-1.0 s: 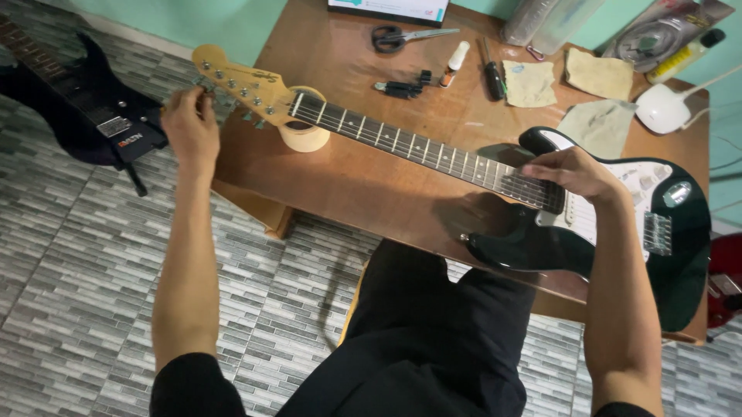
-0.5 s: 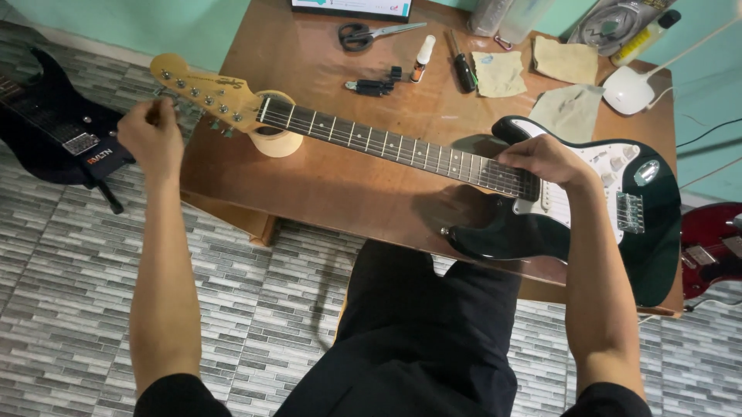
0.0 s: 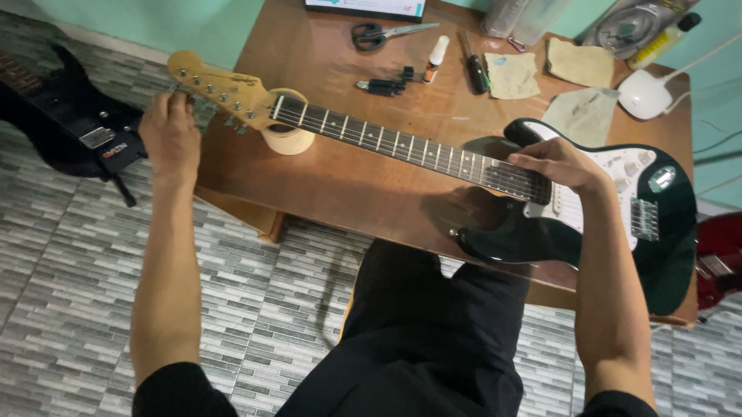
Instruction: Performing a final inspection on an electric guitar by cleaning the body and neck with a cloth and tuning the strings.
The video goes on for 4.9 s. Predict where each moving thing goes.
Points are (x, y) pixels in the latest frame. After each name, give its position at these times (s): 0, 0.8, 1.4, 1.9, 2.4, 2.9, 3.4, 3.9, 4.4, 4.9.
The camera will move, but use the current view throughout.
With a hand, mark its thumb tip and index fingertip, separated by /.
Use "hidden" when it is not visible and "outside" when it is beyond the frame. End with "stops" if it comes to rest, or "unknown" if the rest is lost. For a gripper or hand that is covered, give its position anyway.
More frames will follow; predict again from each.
left hand: (184, 103)/(185, 96) (185, 91)/(192, 107) (177, 85)/(190, 115) (188, 103)/(183, 100) (185, 97)/(185, 102) (181, 92)/(184, 99) (181, 91)/(189, 103) stops

